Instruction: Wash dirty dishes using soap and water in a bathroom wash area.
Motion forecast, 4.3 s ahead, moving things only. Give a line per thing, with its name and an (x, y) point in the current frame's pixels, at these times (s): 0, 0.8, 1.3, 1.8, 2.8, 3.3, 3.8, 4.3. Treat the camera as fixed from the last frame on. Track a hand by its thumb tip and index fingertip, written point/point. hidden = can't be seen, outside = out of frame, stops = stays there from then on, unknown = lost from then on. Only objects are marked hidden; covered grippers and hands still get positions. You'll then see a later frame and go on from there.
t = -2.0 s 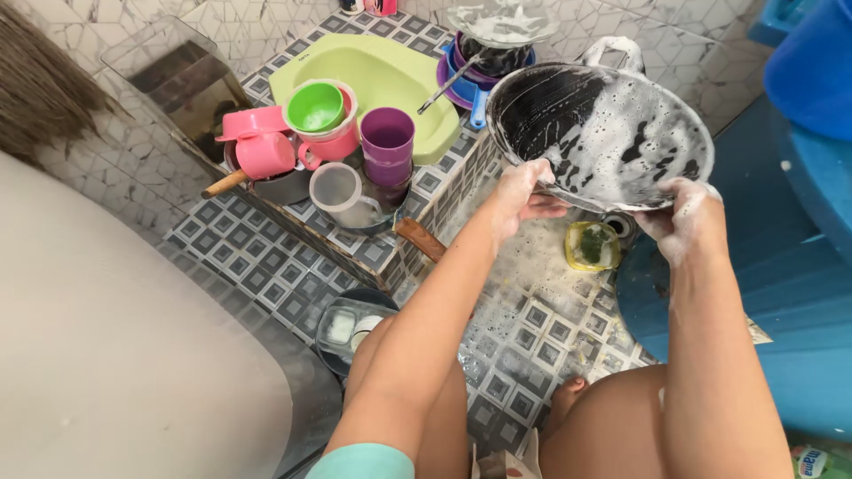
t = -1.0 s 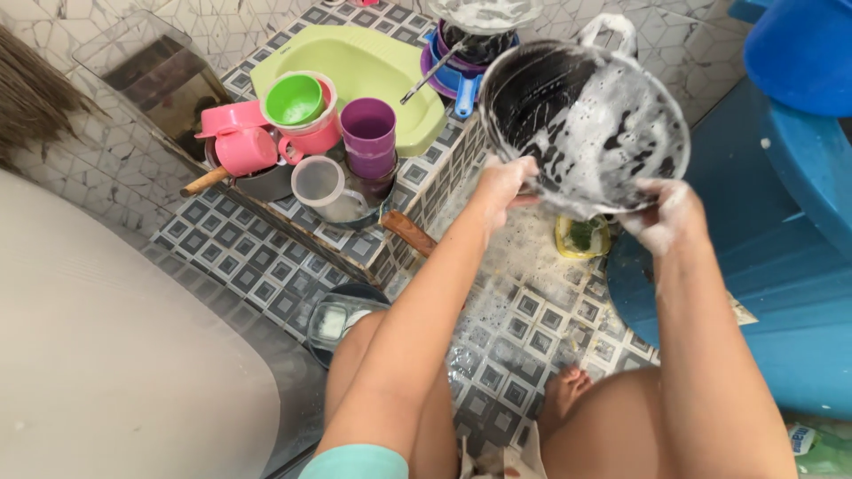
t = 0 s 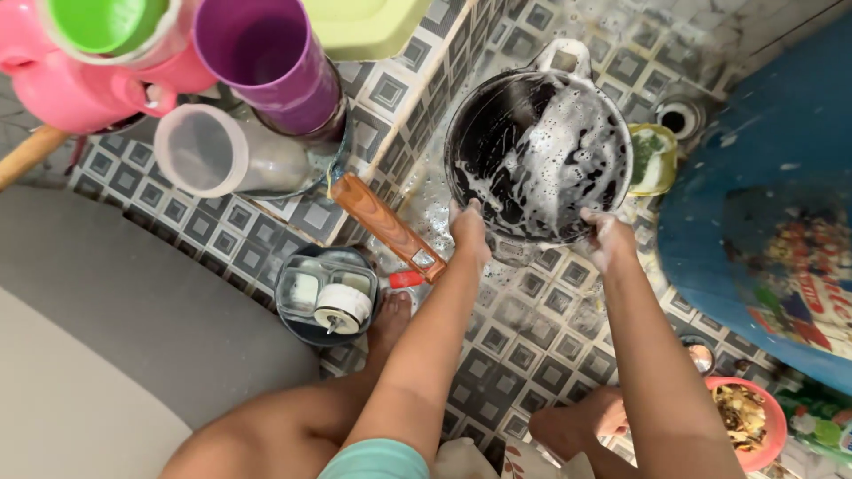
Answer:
black cooking pot: (538, 157) (544, 173) stops
red plastic bowl: (740, 420) (740, 420) (740, 420) (740, 420) (784, 477) outside outside outside
left hand: (477, 200)/(471, 192) (561, 209)/(526, 165) (720, 324)/(703, 281) (759, 374)/(751, 341) (735, 432)/(764, 413) outside outside outside
right hand: (584, 212)/(587, 209) (614, 224)/(624, 215) (757, 329)/(753, 316) (832, 425)/(820, 409) outside outside outside outside

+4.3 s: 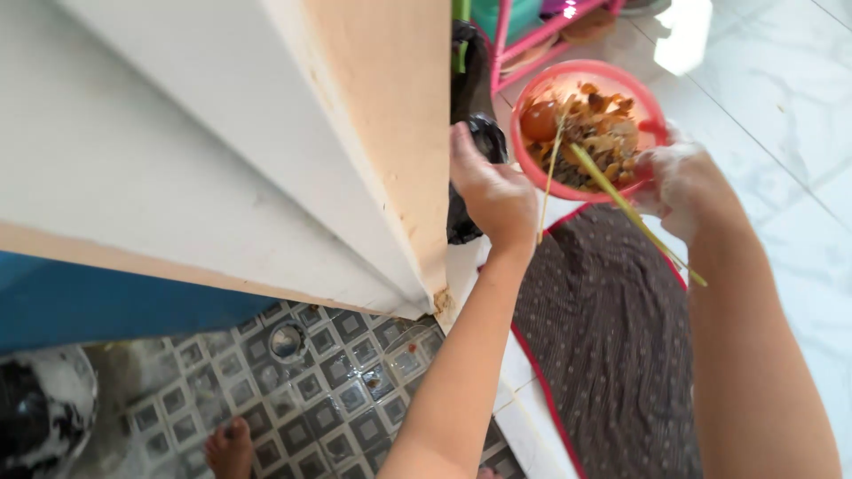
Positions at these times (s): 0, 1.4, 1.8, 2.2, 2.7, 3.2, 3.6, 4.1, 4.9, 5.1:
red plastic bowl: (588, 130) (698, 148) (716, 162) (704, 191) (668, 197) (626, 151) (604, 168) (603, 148) (632, 154) (654, 140)
black plastic bag: (474, 180) (569, 224) (556, 190) (577, 173) (567, 184) (567, 217) (597, 178) (639, 180) (631, 198) (643, 192)
left hand: (494, 161)/(458, 124) (714, 269)/(711, 274) (669, 251)/(660, 241) (598, 251)/(585, 247) (577, 238)/(574, 237) (536, 185)/(533, 170) (532, 164)/(528, 148) (561, 172)/(558, 160) (573, 181)/(568, 156) (626, 200)/(611, 175)
right hand: (640, 157)/(638, 123) (763, 172)/(750, 162) (764, 192)/(753, 167) (756, 216)/(744, 198) (707, 227)/(713, 198) (671, 181)/(660, 143) (647, 184)/(655, 146) (613, 160)/(583, 140) (655, 165)/(636, 136) (648, 163)/(642, 140)

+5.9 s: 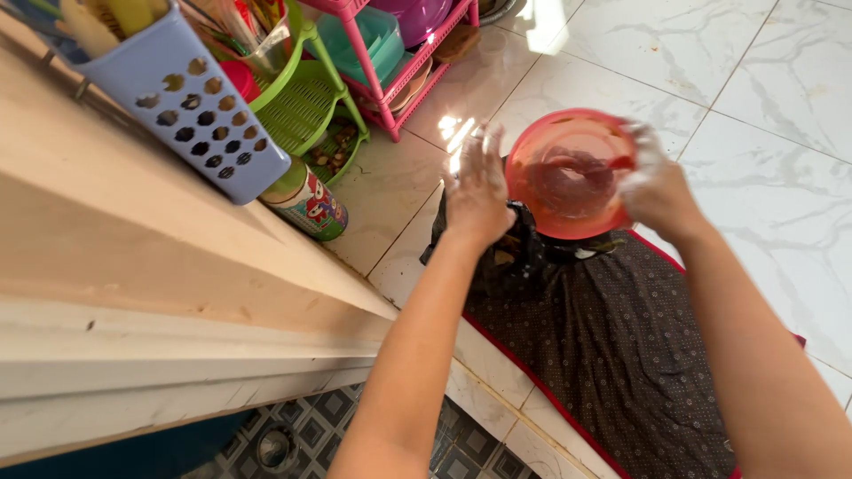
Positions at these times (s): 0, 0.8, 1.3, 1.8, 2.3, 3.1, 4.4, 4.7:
red plastic bowl: (575, 174) (602, 141) (443, 102) (477, 106) (516, 174) (280, 455) outside outside
black plastic bag: (513, 239) (494, 228) (456, 228) (399, 224) (344, 229) hidden hidden hidden
left hand: (509, 207)/(493, 131) (533, 184)/(540, 179) (387, 131)/(374, 140) (397, 112)/(395, 100) (455, 190)/(441, 161) outside/(231, 447) outside outside
right hand: (634, 179)/(624, 128) (647, 178)/(627, 159) (494, 136)/(481, 90) (521, 137)/(550, 91) (571, 179)/(569, 156) (328, 451)/(344, 439) outside outside

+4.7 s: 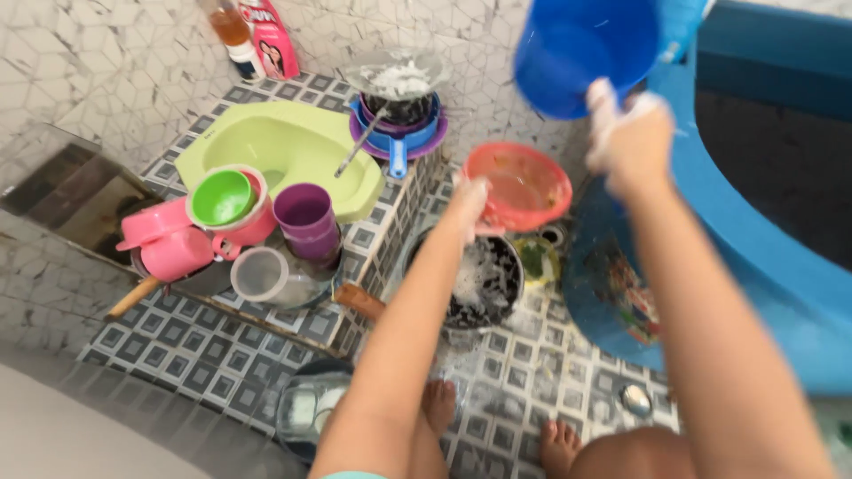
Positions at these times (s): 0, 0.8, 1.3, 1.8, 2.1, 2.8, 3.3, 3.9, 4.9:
red plastic bowl: (516, 185) (517, 212) (515, 219) (494, 212) (502, 206) (551, 186) (518, 197) (520, 185) (492, 179)
blue water dipper: (586, 51) (464, 99) (466, 110) (491, 100) (535, 131) (588, 119) (556, 148) (547, 130) (543, 77)
left hand: (489, 184)/(477, 173) (472, 193)/(470, 194) (476, 202)/(471, 202) (476, 211)/(463, 198) (487, 205)/(475, 187) (547, 173)/(554, 173) (512, 183)/(507, 181) (530, 169)/(521, 163) (482, 187)/(459, 165)
right hand: (596, 84)/(609, 123) (472, 142)/(484, 152) (479, 149)/(481, 160) (506, 130)/(507, 154) (554, 154)/(554, 179) (599, 150)/(591, 161) (554, 179)/(569, 181) (560, 194)/(565, 167) (555, 146)/(570, 138)

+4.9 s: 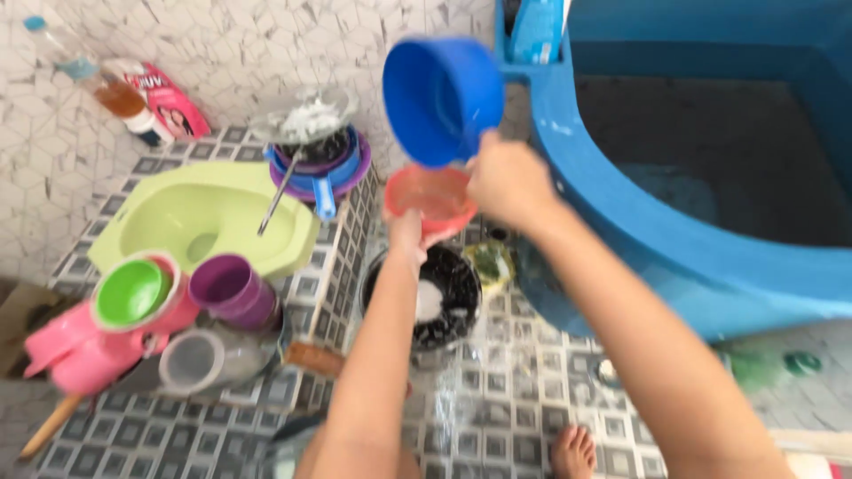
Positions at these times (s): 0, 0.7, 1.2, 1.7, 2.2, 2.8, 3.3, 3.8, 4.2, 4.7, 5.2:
red plastic bowl: (430, 201) (468, 225) (448, 237) (437, 234) (417, 245) (435, 251) (439, 271) (475, 298) (470, 299) (465, 299) (459, 298)
blue water dipper: (443, 100) (750, 124) (667, 103) (569, 101) (561, 91) (595, 64) stops
left hand: (421, 213)/(394, 194) (453, 247)/(428, 213) (435, 258)/(412, 228) (417, 256)/(393, 220) (396, 267)/(376, 234) (412, 273)/(395, 242) (419, 293)/(401, 257) (449, 318)/(436, 275) (444, 320)/(432, 276) (437, 320)/(426, 277) (433, 319)/(422, 276)
right hand: (474, 167)/(489, 154) (735, 170)/(764, 152) (726, 94)/(728, 116) (601, 96)/(609, 105) (599, 107)/(623, 102) (500, 181)/(495, 142) (516, 326)/(499, 283) (517, 344)/(504, 326) (511, 344)/(498, 326) (510, 340)/(495, 322) (509, 337)/(487, 314)

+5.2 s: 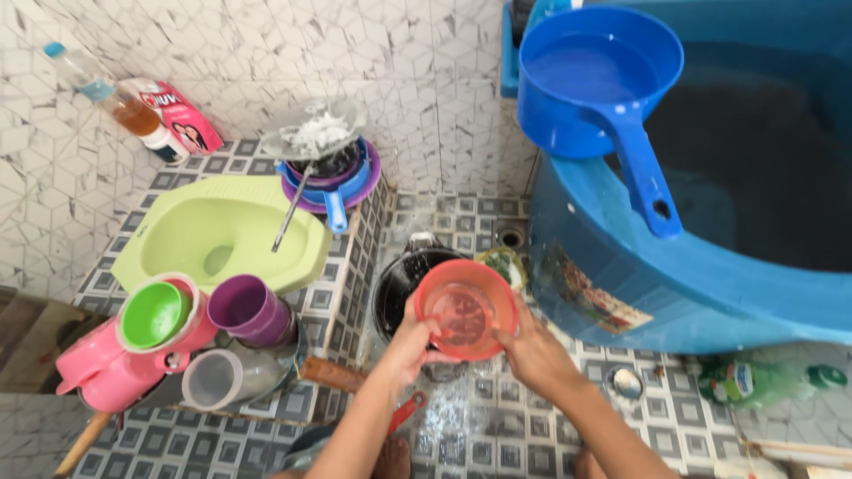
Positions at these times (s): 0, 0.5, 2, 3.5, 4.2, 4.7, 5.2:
red plastic bowl: (465, 310) (463, 309) (443, 258) (458, 239) (437, 250) (443, 250) (449, 246)
green dish sponge: (502, 267) (502, 267) (502, 267) (440, 231) (435, 254) (431, 248) (427, 249)
left hand: (439, 331)/(428, 287) (441, 328)/(429, 287) (429, 269)/(416, 237) (425, 229)/(422, 225) (408, 234)/(410, 229) (411, 238)/(410, 233) (409, 229)/(411, 225)
right hand: (513, 350)/(492, 326) (517, 347)/(494, 331) (512, 258)/(506, 238) (443, 240)/(443, 222) (448, 275)/(432, 263) (433, 260)/(428, 248) (432, 251)/(423, 242)

